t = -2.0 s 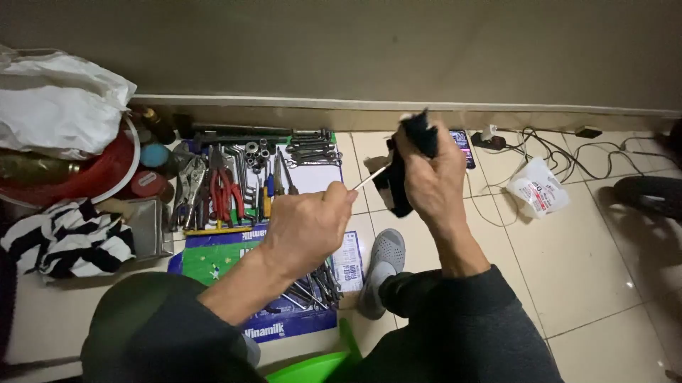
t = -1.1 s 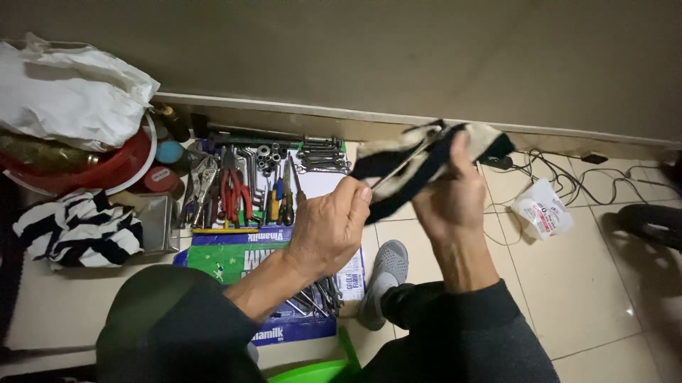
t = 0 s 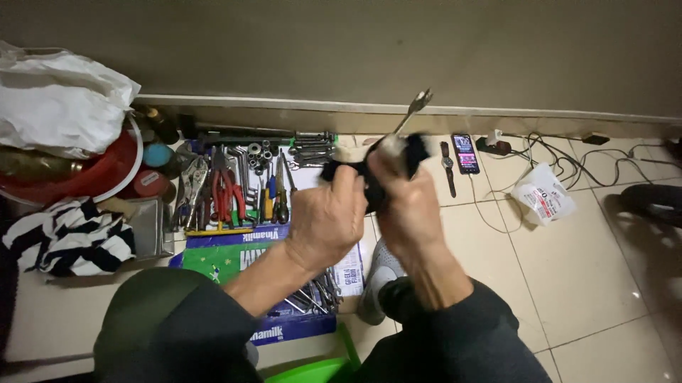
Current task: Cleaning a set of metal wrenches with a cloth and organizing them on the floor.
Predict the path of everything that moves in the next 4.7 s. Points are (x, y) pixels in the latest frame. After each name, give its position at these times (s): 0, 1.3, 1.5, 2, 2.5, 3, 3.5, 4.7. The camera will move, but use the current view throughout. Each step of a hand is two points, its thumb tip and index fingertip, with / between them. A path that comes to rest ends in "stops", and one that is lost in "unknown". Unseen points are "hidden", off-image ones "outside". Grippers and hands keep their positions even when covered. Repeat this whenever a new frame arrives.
black and cream striped cloth: (380, 165) (406, 159) (394, 168) (370, 213) (438, 185) (438, 187) (390, 170) (467, 165)
long silver combination wrench: (386, 146) (390, 166) (389, 159) (343, 196) (379, 206) (374, 188) (370, 181) (378, 185)
left hand: (362, 183)/(359, 184) (364, 187)/(380, 213) (368, 183)/(372, 214) (346, 183)/(338, 173) (350, 228)/(355, 223) (333, 196)/(344, 202) (359, 189)/(370, 173) (356, 191)/(375, 194)
right hand: (368, 158)/(370, 159) (382, 144)/(391, 137) (381, 160)/(390, 155) (366, 246)/(348, 196) (426, 179)/(438, 156) (437, 169)/(444, 144) (377, 164)/(425, 116) (502, 119)/(506, 113)

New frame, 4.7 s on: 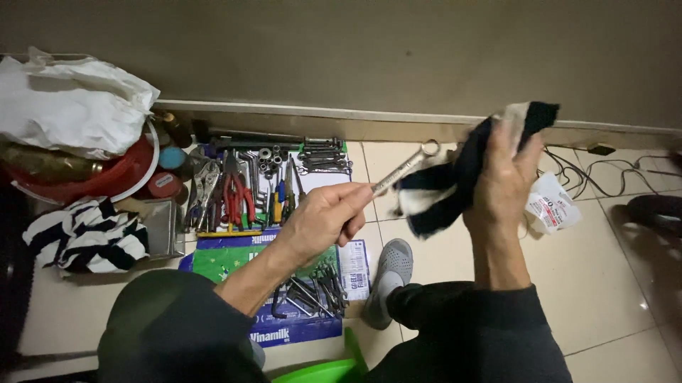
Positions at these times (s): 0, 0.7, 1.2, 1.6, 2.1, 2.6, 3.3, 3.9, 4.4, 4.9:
black and cream striped cloth: (471, 165) (380, 210) (382, 215) (391, 211) (467, 176) (429, 205) (448, 193) (428, 222) (425, 201) (409, 218)
long silver combination wrench: (386, 183) (368, 183) (372, 189) (376, 188) (381, 179) (384, 191) (410, 193) (387, 212) (396, 197) (373, 200)
left hand: (365, 188)/(382, 192) (341, 160)/(368, 189) (351, 165)/(371, 198) (346, 161)/(373, 195) (367, 183)/(374, 194) (362, 199)/(369, 201) (384, 211)/(399, 217) (366, 220)/(369, 238) (372, 215)/(385, 204) (380, 219)/(400, 181)
right hand: (504, 122)/(508, 116) (371, 183)/(366, 172) (373, 176)/(376, 163) (383, 173)/(384, 157) (533, 137)/(502, 123) (414, 170)/(420, 175) (466, 137)/(454, 155) (415, 211)/(411, 195) (437, 157)/(437, 159) (425, 165)/(412, 168)

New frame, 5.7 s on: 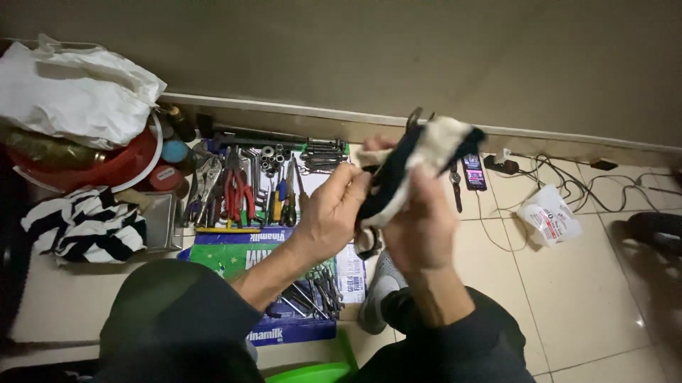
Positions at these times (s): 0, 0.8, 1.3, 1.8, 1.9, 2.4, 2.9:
black and cream striped cloth: (410, 165) (408, 157) (431, 169) (447, 150) (411, 177) (434, 151) (452, 153)
long silver combination wrench: (382, 168) (396, 181) (389, 200) (399, 201) (367, 203) (390, 200) (393, 202)
left hand: (366, 177)/(378, 192) (370, 194)/(373, 196) (362, 213)/(370, 219) (368, 216)/(373, 226) (351, 206)/(350, 216) (374, 208)/(379, 229) (372, 215)/(375, 219)
right hand: (415, 167)/(396, 137) (389, 161)/(385, 166) (421, 163)/(431, 153) (431, 173)/(439, 158) (399, 202)/(400, 180) (416, 161)/(421, 144) (439, 154)/(442, 152)

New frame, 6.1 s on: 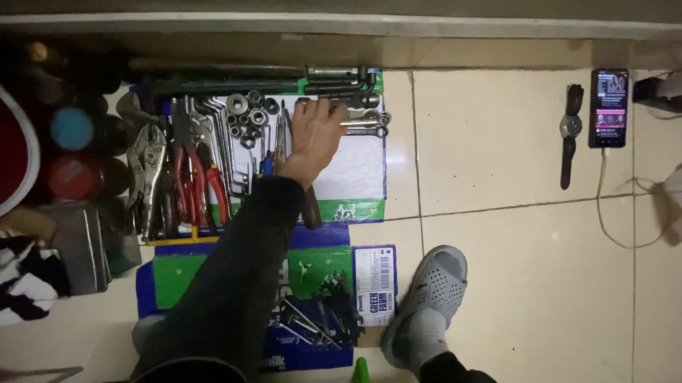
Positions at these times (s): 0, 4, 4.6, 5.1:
long silver combination wrench: (346, 131) hidden (322, 168) (322, 168)
shorter silver wrench: hidden hidden (305, 329) (320, 316)
left hand: (341, 125)/(343, 111) (308, 331)/(284, 332) (327, 332)/(324, 338) (326, 326)/(327, 320)

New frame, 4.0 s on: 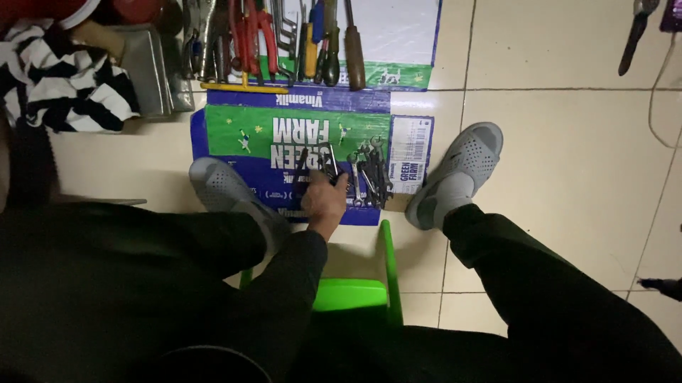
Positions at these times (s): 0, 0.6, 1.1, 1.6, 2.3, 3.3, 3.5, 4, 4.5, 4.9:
shorter silver wrench: hidden (339, 187) (365, 143) (572, 88) (538, 208) (654, 134) hidden (643, 142) hidden hidden
left hand: (346, 176)/(322, 180) (358, 192)/(355, 196) (370, 151)/(371, 150) (487, 148)/(497, 104) (477, 245)/(511, 241) (601, 220)/(644, 138) unknown

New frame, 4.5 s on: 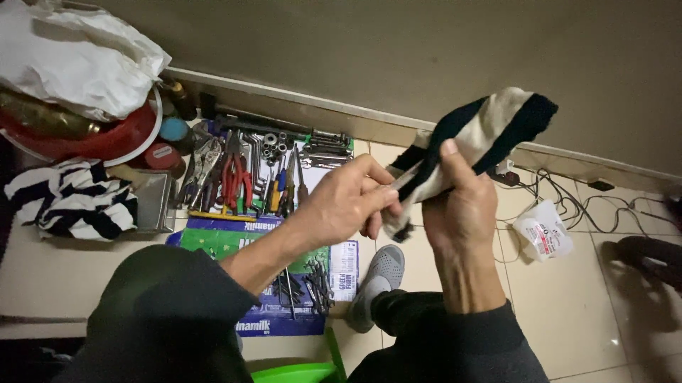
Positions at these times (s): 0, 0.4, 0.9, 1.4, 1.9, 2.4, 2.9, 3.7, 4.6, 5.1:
black and cream striped cloth: (469, 144) (466, 149) (478, 145) (470, 145) (500, 145) (417, 201) (422, 198) (466, 158) (462, 162) (479, 157)
shorter silver wrench: (403, 181) (407, 182) (410, 182) (411, 184) (394, 159) (379, 195) (381, 192) (396, 176) (398, 179) (395, 184)
left hand: (395, 191)/(395, 181) (396, 195)/(398, 186) (397, 185)/(405, 188) (398, 193)/(401, 193) (387, 169)/(399, 179) (364, 198)/(365, 214) (366, 194)/(369, 213) (386, 179)/(393, 194) (388, 184)/(392, 197) (385, 189)/(389, 202)
right hand: (444, 141)/(444, 134) (446, 145)/(447, 133) (453, 149)/(455, 127) (453, 146)/(448, 134) (502, 143)/(474, 121) (419, 217)/(405, 202) (414, 218)/(401, 209) (462, 153)/(452, 147) (451, 149)/(453, 145) (469, 140)/(459, 141)

